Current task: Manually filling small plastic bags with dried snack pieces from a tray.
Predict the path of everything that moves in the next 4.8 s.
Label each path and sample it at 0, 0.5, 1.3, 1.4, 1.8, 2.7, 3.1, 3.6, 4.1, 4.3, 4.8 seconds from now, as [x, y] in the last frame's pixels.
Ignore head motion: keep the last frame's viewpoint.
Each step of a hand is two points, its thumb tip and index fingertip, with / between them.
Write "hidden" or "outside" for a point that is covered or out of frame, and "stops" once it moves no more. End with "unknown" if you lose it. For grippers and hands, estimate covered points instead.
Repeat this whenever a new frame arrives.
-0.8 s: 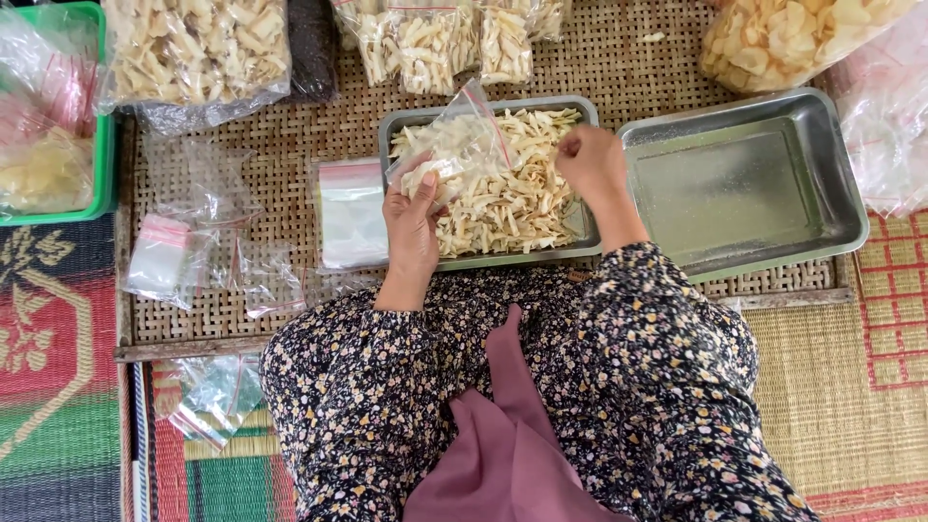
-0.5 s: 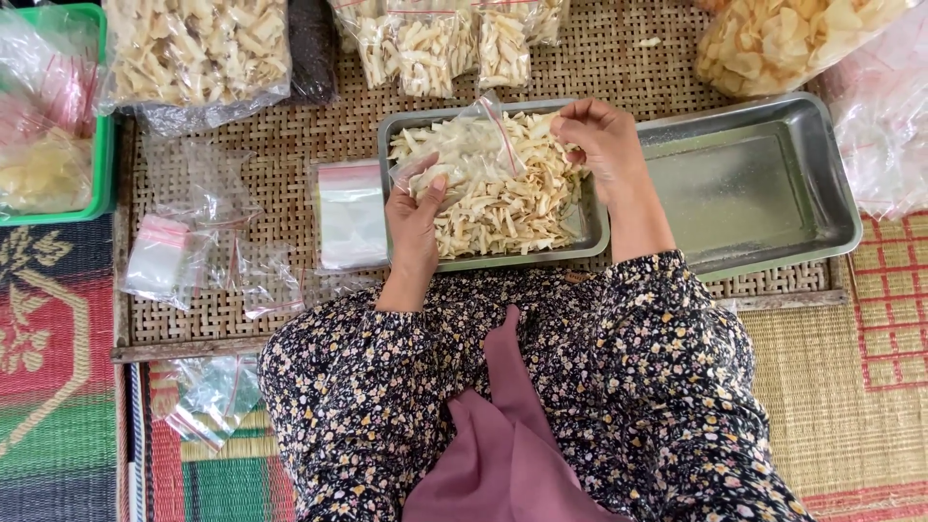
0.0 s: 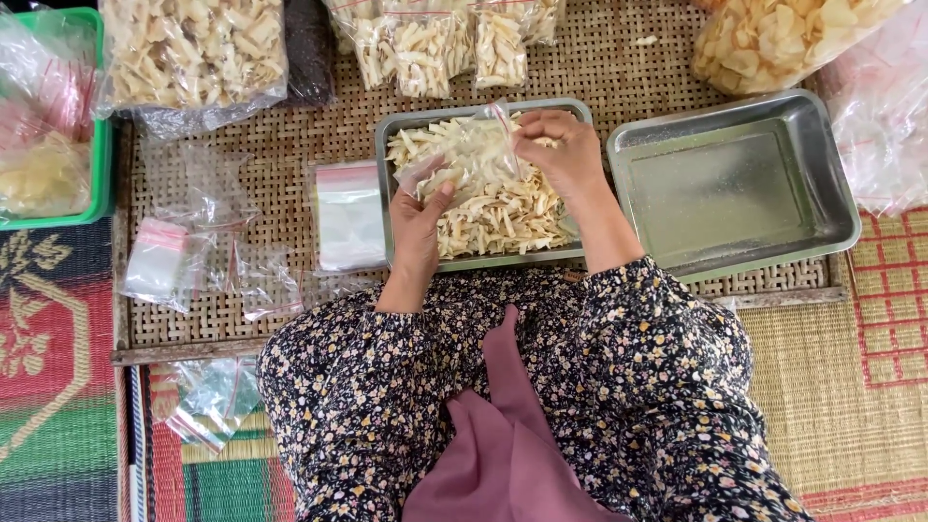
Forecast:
small clear zip bag of snack sticks: [464, 154] [464, 164] [464, 149] [465, 149] [464, 150] [477, 163] [474, 168] [444, 148] stops
left hand: [455, 180]/[440, 153] [480, 192]/[464, 153] [444, 176]/[431, 146] [444, 177]/[430, 149] [444, 176]/[431, 149] [469, 190]/[460, 158] [466, 191]/[454, 167] [429, 178]/[410, 170] [431, 179]/[412, 169] [432, 176]/[413, 166] [435, 186]/[415, 171]
right hand: [511, 146]/[517, 137] [488, 166]/[498, 158] [561, 173]/[561, 166] [549, 183]/[548, 170] [554, 155]/[554, 146] [498, 150]/[506, 148] [485, 166]/[479, 161] [523, 193]/[522, 184] [524, 178]/[520, 150] [533, 187]/[523, 169] [544, 151]/[539, 149]

